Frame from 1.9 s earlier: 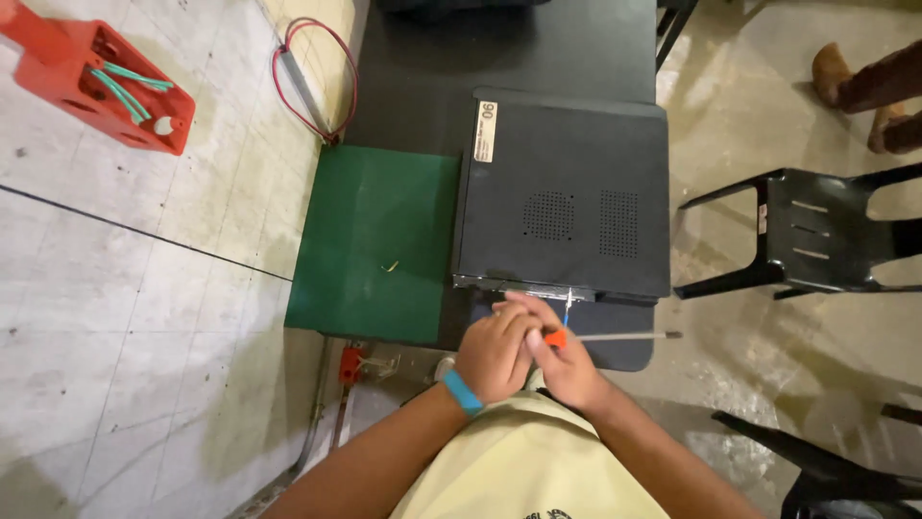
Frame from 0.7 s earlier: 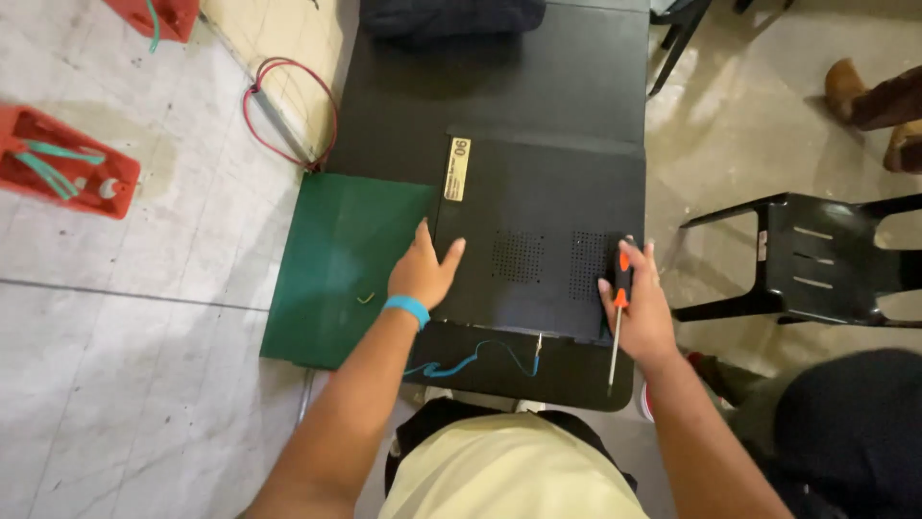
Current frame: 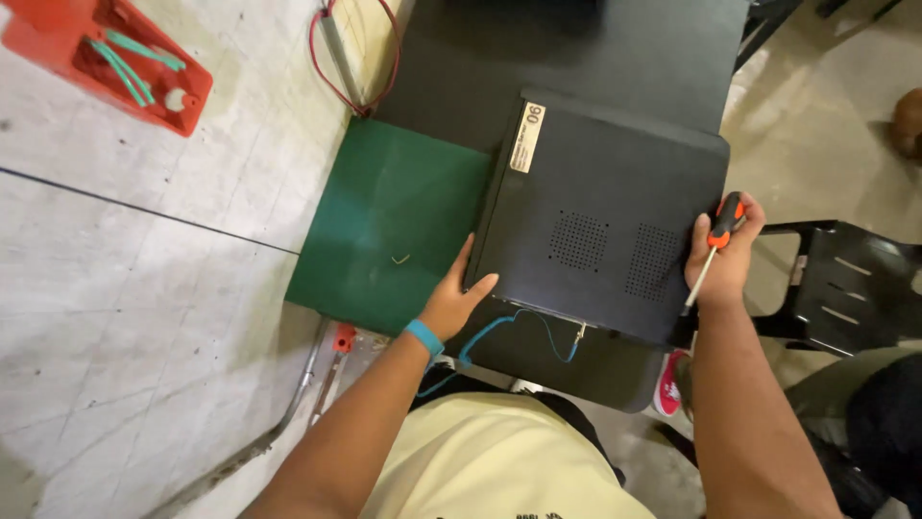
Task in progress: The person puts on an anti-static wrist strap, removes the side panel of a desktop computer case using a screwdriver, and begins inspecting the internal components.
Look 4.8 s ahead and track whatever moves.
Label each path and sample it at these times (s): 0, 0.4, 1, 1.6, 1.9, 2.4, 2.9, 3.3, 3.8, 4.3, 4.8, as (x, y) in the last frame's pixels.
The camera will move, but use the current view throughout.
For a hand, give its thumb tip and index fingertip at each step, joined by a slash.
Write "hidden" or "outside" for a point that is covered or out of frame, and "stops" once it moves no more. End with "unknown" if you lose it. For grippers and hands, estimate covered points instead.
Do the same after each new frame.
orange and black screwdriver: (713, 248) (728, 306) (666, 419) (524, 406) (518, 402) (511, 404) (495, 406) (486, 391) (484, 395) (476, 390) (475, 397)
black desktop computer case: (601, 219) (596, 222) (590, 232) (601, 266) stops
black vented side panel: (604, 221) (601, 222) (599, 231) (605, 263) stops
left hand: (491, 273)/(471, 233) (480, 272)/(467, 242) (477, 276)/(467, 247) (498, 346)/(516, 309) (502, 349)/(515, 309) (491, 325)/(517, 308) (490, 314)/(518, 296) (488, 316)/(516, 296) (501, 337)/(515, 295) stops
right hand: (705, 216)/(742, 199) (709, 271)/(735, 253) (667, 390)/(676, 387) (513, 420)/(521, 430) (506, 421)/(511, 428) (502, 426)/(502, 422) (492, 430)/(482, 420) (482, 415)/(474, 408) (480, 421)/(469, 414) (467, 412)/(459, 407) (466, 426)/(468, 432)

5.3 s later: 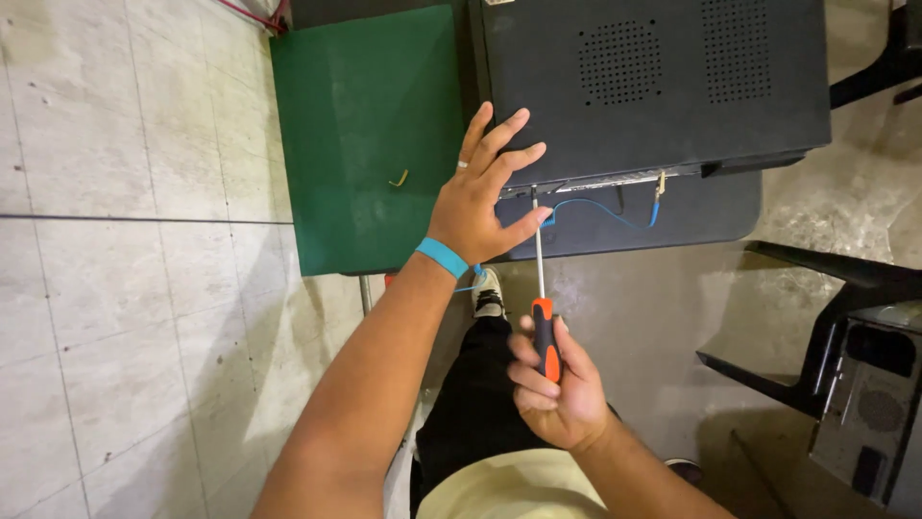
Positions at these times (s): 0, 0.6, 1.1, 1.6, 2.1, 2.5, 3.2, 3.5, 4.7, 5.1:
right hand: (558, 323)/(528, 327) (546, 312)/(507, 320) (566, 326)/(542, 323) (581, 329)/(541, 317) (569, 317)/(532, 322) (561, 315)/(547, 328) (566, 314)/(526, 334) (568, 311)/(542, 331) (539, 319)/(549, 336) (576, 330)/(555, 336)

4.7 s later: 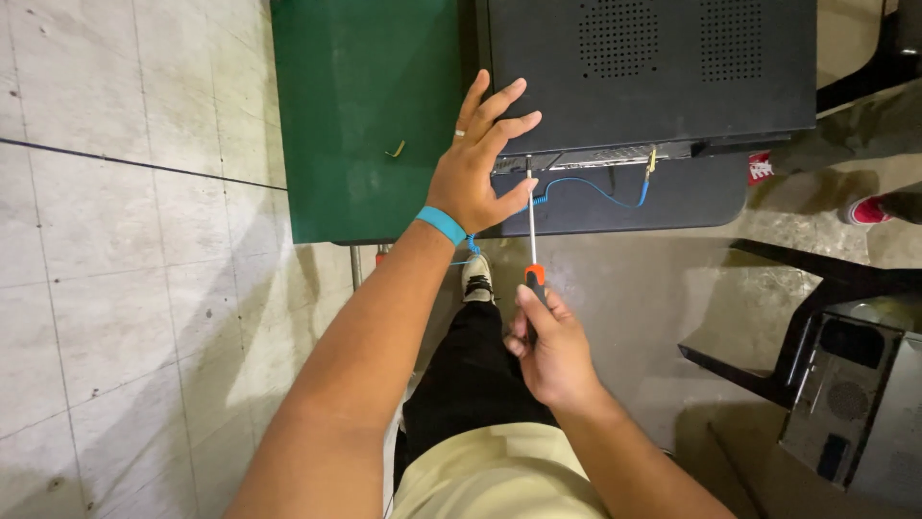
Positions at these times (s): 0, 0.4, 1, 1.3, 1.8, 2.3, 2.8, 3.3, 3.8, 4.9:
left hand: (531, 177)/(540, 124) (532, 177)/(540, 121) (529, 179)/(535, 123) (529, 180)/(535, 125) (527, 182)/(535, 125) (527, 179)/(535, 127) (524, 179)/(534, 126) (526, 170)/(535, 126) (500, 144)/(534, 123) (553, 283)/(519, 299)
right hand: (521, 289)/(530, 306) (556, 300)/(535, 303) (566, 301)/(546, 319) (557, 297)/(540, 301) (550, 306)/(521, 321) (534, 307)/(535, 307) (534, 303)/(535, 310) (528, 302)/(536, 311) (541, 295)/(511, 305) (529, 331)/(527, 300)

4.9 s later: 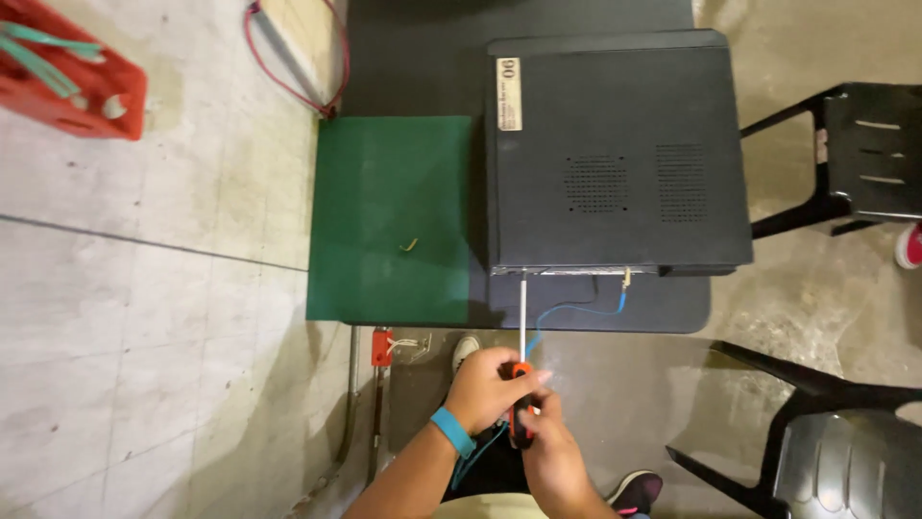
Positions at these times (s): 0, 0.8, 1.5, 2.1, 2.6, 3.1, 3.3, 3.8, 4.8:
left hand: (545, 375)/(515, 388) (541, 383)/(521, 399) (525, 386)/(537, 387) (515, 260)/(523, 267) stops
right hand: (522, 418)/(521, 388) (532, 402)/(518, 405) (541, 398)/(507, 419) (536, 391)/(500, 390) (536, 398)/(512, 414) (522, 405)/(507, 405) (518, 400)/(535, 404) (516, 405)/(526, 405) (507, 403)/(523, 391)

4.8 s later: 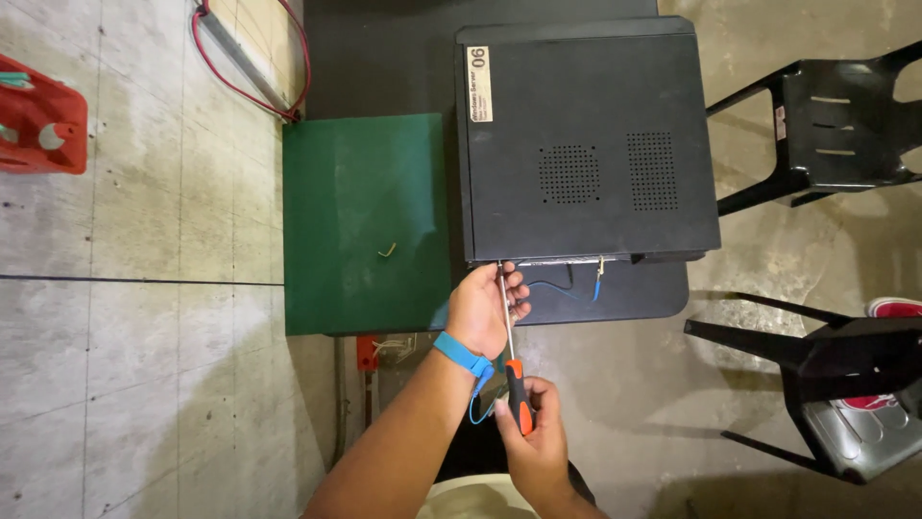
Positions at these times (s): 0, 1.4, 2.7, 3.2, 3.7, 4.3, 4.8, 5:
orange and black screwdriver: (513, 358) (540, 378) hidden hidden (548, 379) (635, 372) (714, 366) (765, 307)
small metal screw: (500, 267) hidden hidden hidden (423, 129) stops
small bent yellow wire piece: (388, 251) (388, 251) (388, 251) (388, 251) (388, 251) (419, 257) (449, 204) hidden
left hand: (498, 267)/(508, 270) (463, 290)/(472, 294) (426, 142)/(427, 139) (420, 139)/(421, 133) (382, 231)/(383, 230) (419, 257)/(419, 254) (448, 209)/(450, 202) (442, 207)/(452, 192)
right hand: (501, 404)/(515, 391) (550, 415)/(555, 397) unknown

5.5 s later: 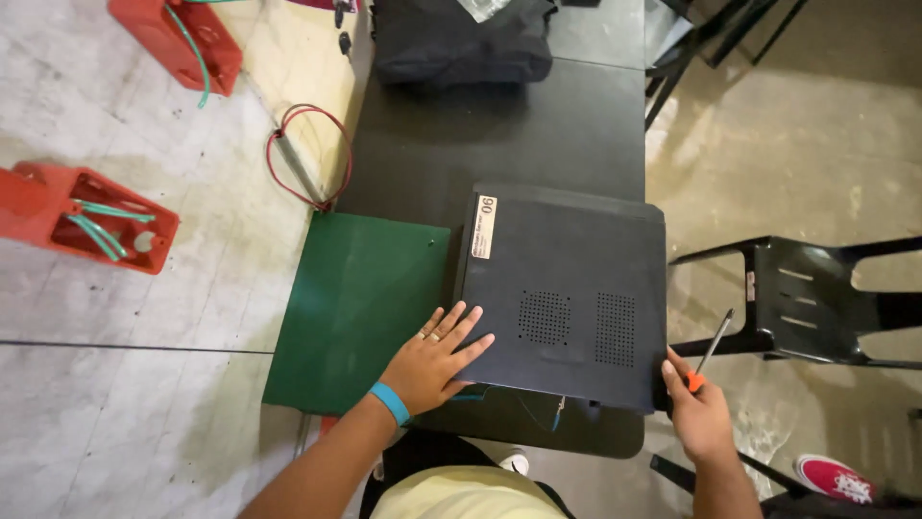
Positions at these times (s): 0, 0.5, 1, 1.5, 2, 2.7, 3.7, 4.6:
orange and black screwdriver: (700, 371) (699, 373) (729, 358) (835, 378) (804, 364) (801, 330) (589, 123) (552, 171)
black vented side panel: (563, 303) (563, 301) (581, 304) (682, 248) (615, 383) (637, 267) (492, 96) (477, 171)
left hand: (470, 376)/(492, 335) (474, 380)/(490, 338) (493, 386)/(492, 325) (460, 378)/(452, 295) (453, 333)/(482, 328) (480, 354)/(481, 308) (395, 149)/(391, 136) (399, 209)/(398, 198)
right hand: (668, 361)/(666, 350) (673, 364)/(668, 348) (694, 356)/(687, 354) (773, 364)/(787, 372) (771, 348)/(788, 307) (759, 331)/(746, 320) (573, 138)/(581, 146) (547, 188)/(555, 192)

